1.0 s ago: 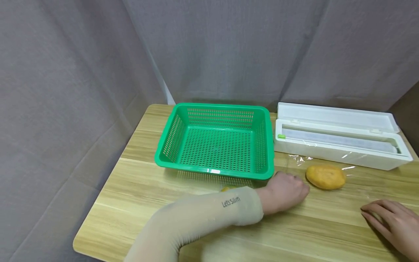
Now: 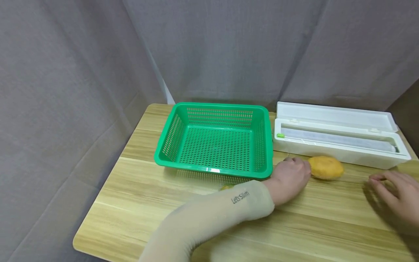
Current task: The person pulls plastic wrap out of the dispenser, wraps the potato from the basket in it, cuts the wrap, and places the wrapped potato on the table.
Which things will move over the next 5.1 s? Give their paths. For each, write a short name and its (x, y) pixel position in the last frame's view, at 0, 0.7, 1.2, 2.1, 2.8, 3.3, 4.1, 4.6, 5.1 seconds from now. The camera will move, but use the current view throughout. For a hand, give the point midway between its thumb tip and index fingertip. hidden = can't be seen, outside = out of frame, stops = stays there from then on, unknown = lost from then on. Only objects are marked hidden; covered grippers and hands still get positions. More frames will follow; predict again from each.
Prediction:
left hand: (304, 170) (326, 169) (333, 171) (333, 167) (333, 165) (332, 166) (338, 170) (330, 170) (334, 167)

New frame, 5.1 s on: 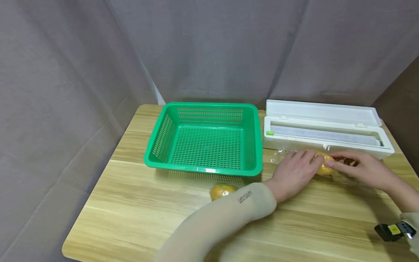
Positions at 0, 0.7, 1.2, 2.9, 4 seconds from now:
yellow potato: (319, 164) (322, 165) (324, 163) (327, 151) (331, 147)
clear plastic wrap sheet: (326, 160) (329, 161) (330, 159) (331, 151) (335, 147)
left hand: (321, 162) (325, 158) (327, 156) (331, 143) (331, 140)
right hand: (333, 160) (337, 161) (346, 152) (338, 152) (340, 149)

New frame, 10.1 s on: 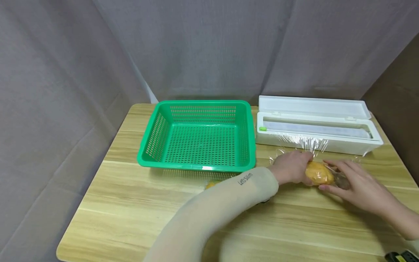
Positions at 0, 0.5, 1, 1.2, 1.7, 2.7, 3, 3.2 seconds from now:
left hand: (318, 174) (317, 168) (314, 166) (313, 167) (315, 171) (312, 157) (300, 137) (288, 126)
right hand: (327, 175) (327, 172) (326, 168) (325, 170) (325, 175) (329, 155) (319, 144) (310, 139)

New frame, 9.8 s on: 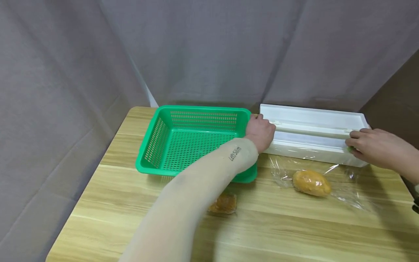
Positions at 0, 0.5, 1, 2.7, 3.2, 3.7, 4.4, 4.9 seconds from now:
clear plastic wrap sheet: (318, 178) (318, 178) (318, 178) (325, 178) (325, 183) (326, 186) (329, 192) (331, 194)
green cutter slider: (350, 148) hidden hidden hidden (379, 153) stops
left hand: (276, 132) (276, 132) (277, 133) (281, 146) (278, 154) (286, 170) (284, 180) (325, 177)

